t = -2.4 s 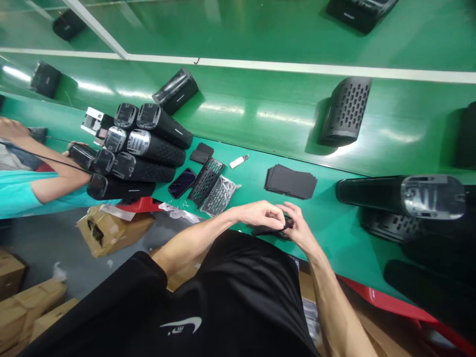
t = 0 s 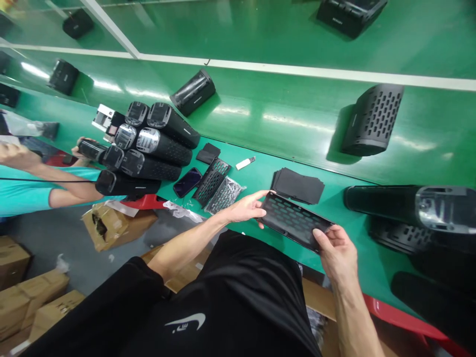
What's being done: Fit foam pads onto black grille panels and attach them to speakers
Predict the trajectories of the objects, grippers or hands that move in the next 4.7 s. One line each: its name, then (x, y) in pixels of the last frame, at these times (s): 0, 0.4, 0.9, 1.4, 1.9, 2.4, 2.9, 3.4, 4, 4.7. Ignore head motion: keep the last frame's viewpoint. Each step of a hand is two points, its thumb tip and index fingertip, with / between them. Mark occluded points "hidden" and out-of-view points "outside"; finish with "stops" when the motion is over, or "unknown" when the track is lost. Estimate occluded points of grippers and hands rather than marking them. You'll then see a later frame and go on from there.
black perforated grille panel: (295, 221) (294, 219) (293, 217) (291, 216) (291, 217) (290, 216) (288, 216) (283, 210) (256, 189) (231, 181)
thin black foam pad: (295, 221) (294, 219) (293, 217) (291, 216) (291, 217) (290, 216) (288, 216) (283, 210) (256, 189) (231, 181)
black speaker: (193, 93) (193, 93) (193, 93) (193, 93) (193, 93) (193, 93) (193, 93) (193, 93) (193, 93) (223, 106)
left hand: (270, 216)/(276, 194) (268, 218)/(277, 193) (265, 215)/(276, 194) (268, 207)/(272, 198) (267, 206)/(272, 198) (265, 207)/(274, 196) (265, 183)/(275, 189) (263, 178)/(273, 188) (232, 175)/(267, 176) (213, 174)/(241, 164)
right hand: (315, 229)/(325, 230) (314, 232)/(314, 228) (308, 234)/(309, 229) (309, 227)/(314, 233) (311, 228)/(316, 237) (311, 230)/(312, 236) (308, 230)/(303, 222) (298, 228)/(298, 221) (284, 182)/(288, 181) (231, 112)/(232, 108)

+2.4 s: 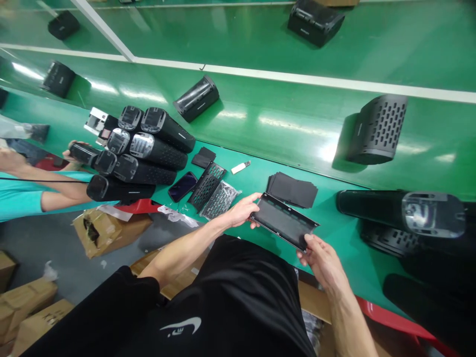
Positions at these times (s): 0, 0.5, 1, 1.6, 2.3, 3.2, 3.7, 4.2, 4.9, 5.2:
black perforated grille panel: (285, 221) (282, 221) (278, 215) (251, 195) (227, 186) (237, 176) (254, 192) (271, 214) hidden hidden
thin black foam pad: (285, 221) (282, 221) (278, 215) (251, 195) (227, 186) (237, 176) hidden hidden hidden hidden
black speaker: (197, 99) (197, 99) (197, 99) (197, 99) (219, 112) (252, 113) (240, 181) (242, 200) (247, 197) (252, 224)
left hand: (260, 212)/(269, 201) (260, 188)/(271, 193) (259, 184)/(268, 192) (228, 180)/(262, 182) (208, 179)/(236, 170) (215, 170)/(246, 159) (233, 174)/(271, 166) (243, 176)/(269, 169) (244, 171)/(258, 167) (245, 200)/(253, 163)
right hand: (305, 235)/(307, 240) (302, 235)/(297, 227) (292, 233)/(293, 226) (278, 188)/(283, 187) (227, 117)/(228, 113) (261, 112)/(273, 103) (266, 187)/(288, 144) (267, 202)/(296, 159) (273, 219)/(320, 194) (298, 248)/(331, 215)

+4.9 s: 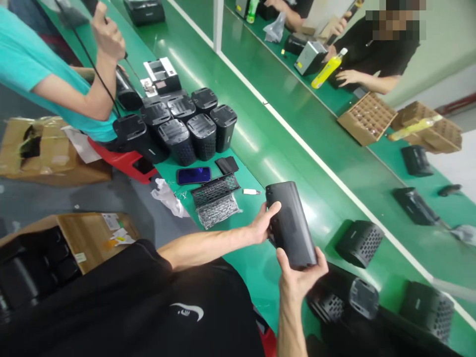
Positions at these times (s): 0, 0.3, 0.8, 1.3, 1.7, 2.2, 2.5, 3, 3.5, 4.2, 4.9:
black perforated grille panel: hidden hidden hidden hidden hidden hidden (246, 283) (249, 269) (261, 262) (325, 195) (333, 202)
black speaker: (291, 224) (287, 246) (289, 256) (275, 274) (260, 280) (260, 285) (255, 278) (249, 271) (261, 265) (321, 193) (330, 201)
left hand: (274, 200)/(276, 201) (271, 222)/(283, 198) (279, 225)/(273, 216) unknown
right hand: (282, 248)/(319, 247) (289, 280)/(314, 266) (285, 283)/(327, 262) (272, 303)/(291, 271) (267, 317)/(284, 290) (267, 319)/(283, 295) (273, 297)/(275, 283) (273, 275)/(261, 279) (275, 285)/(274, 272) (326, 203)/(315, 210) unknown

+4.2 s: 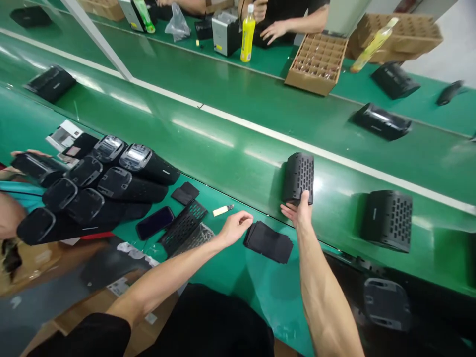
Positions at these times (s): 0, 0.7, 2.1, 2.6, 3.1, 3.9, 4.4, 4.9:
black perforated grille panel: (303, 178) (319, 188) stops
black speaker: (299, 178) (314, 189) stops
black perforated grille panel: (198, 239) (198, 239) (202, 246) (209, 255) (218, 265) (209, 232) (212, 233) (231, 252)
clear plastic sleeve: (199, 239) (199, 239) (204, 245) (211, 254) (219, 265) outside hidden hidden
thin black foam pad: (269, 242) (268, 243) (211, 309) (207, 303) (234, 305) outside outside outside
left hand: (253, 222)/(254, 223) (257, 232)/(250, 234) (180, 260)/(177, 269) (187, 272)/(187, 278) (183, 270)/(190, 267) (200, 241)/(193, 241) (207, 250)/(198, 250) (220, 259)/(214, 256)

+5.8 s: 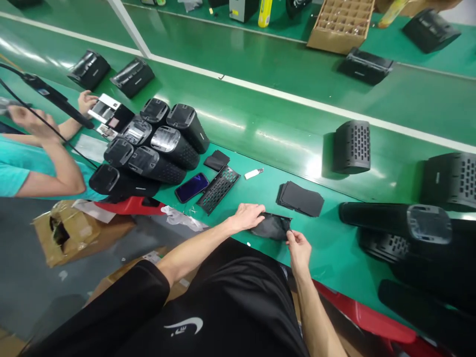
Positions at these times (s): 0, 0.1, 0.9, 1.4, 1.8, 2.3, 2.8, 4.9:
black perforated grille panel: (269, 227) (271, 228) (280, 229) (282, 228) (285, 226) (287, 225) (286, 225) (283, 227)
thin black foam pad: (271, 227) (272, 227) (280, 229) (281, 230) (285, 227) (287, 226) (286, 225) (283, 227)
left hand: (263, 219)/(264, 216) (261, 217)/(263, 210) (266, 212)/(258, 208) (266, 206)/(259, 206) (270, 210)/(261, 205) (268, 208)/(263, 202) (263, 214)/(264, 202) (292, 201)/(305, 227)

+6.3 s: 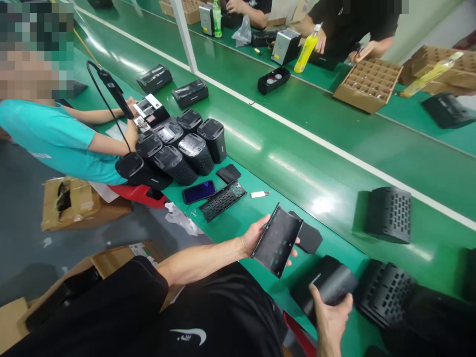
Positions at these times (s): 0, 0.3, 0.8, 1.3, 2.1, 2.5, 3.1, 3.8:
black perforated grille panel: (277, 240) (281, 239) (273, 239) (290, 244) (268, 249) stops
thin black foam pad: (277, 240) (281, 239) (273, 239) (270, 244) (267, 251) stops
black speaker: (324, 290) (337, 300) (325, 290) (336, 286) stops
left hand: (269, 213)/(299, 241) (271, 215)/(300, 240) (265, 215)/(293, 230) unknown
right hand: (310, 280)/(349, 294) (339, 299)/(355, 297) (306, 279)/(349, 291) (281, 268)/(277, 256) (289, 251)/(294, 242) (279, 241)/(289, 233) (278, 242)/(292, 232) (266, 257)/(261, 252)

